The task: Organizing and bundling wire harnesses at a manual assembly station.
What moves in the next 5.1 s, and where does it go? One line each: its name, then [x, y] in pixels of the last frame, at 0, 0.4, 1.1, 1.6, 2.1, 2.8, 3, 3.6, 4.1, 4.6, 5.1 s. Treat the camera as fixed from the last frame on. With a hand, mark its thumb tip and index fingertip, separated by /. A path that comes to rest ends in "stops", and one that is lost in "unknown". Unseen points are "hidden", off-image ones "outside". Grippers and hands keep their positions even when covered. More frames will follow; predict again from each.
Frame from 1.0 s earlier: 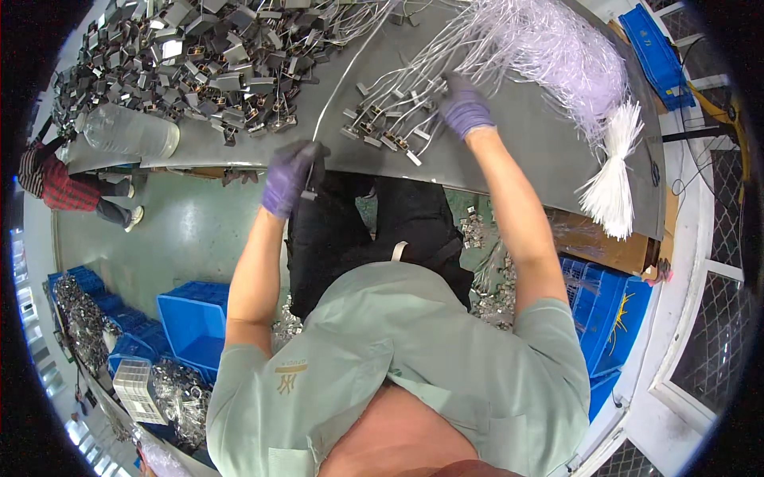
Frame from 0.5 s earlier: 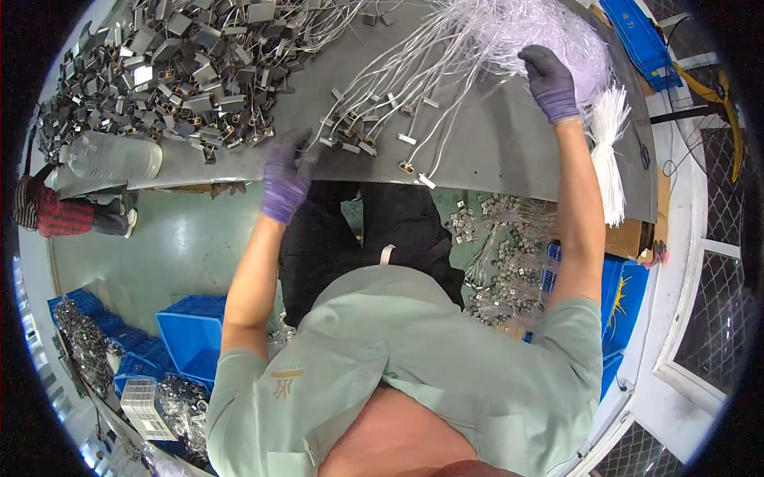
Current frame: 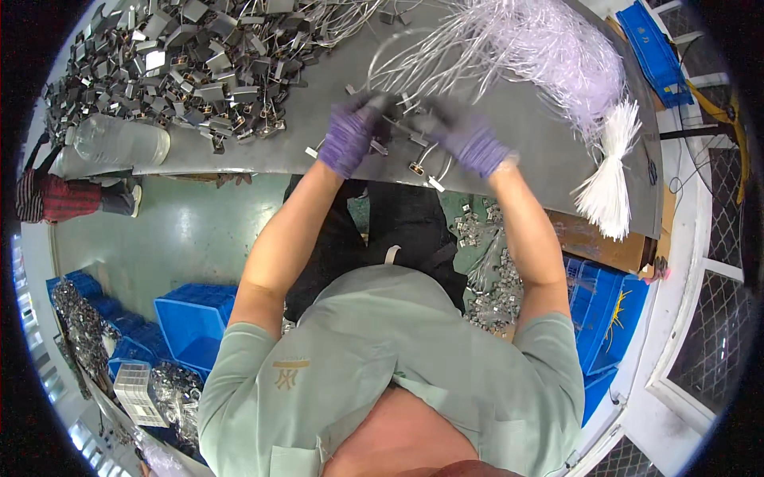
silver wire with connector end: hidden hidden [287, 122] [301, 190] [291, 188] [327, 141] [337, 128] [366, 56] hidden hidden hidden
left hand: [392, 99]/[398, 102] [337, 90]/[332, 79] [277, 208]/[273, 196] [275, 308]/[278, 312] [254, 299]/[257, 306] [274, 275]/[278, 280] [277, 255]/[283, 256] [335, 147]/[331, 130] [255, 211]/[251, 203] [269, 211]/[263, 203] [294, 130]/[278, 120]
right hand: [419, 117]/[420, 94] [431, 120]/[421, 124] [310, 179]/[305, 182] [303, 146]/[305, 144] [344, 88]/[340, 91] [323, 142]/[326, 135] [330, 138]/[330, 131] [354, 126]/[356, 123] [492, 90]/[495, 89] [489, 106]/[491, 103] [456, 197]/[453, 188]

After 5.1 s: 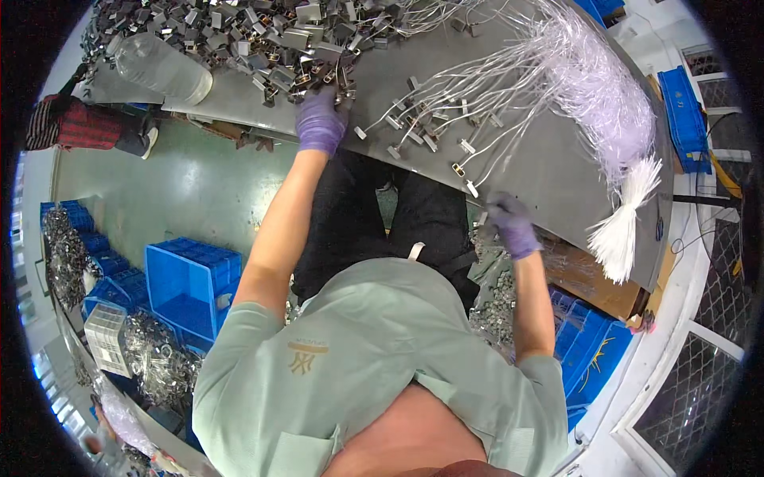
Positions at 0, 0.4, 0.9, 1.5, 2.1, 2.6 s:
silver wire with connector end: hidden [336, 104] [323, 167] [329, 153] [384, 115] [436, 93]
left hand: [347, 105]/[332, 91] [312, 164]/[313, 162] [281, 290]/[275, 296] [262, 279]/[257, 290] [299, 222]/[293, 235] [348, 135]/[352, 136]
right hand: [489, 207]/[486, 198] [373, 146]/[367, 145] [351, 90]/[351, 85] [393, 73]/[391, 76] [373, 138]/[369, 130] [360, 150]/[365, 152]

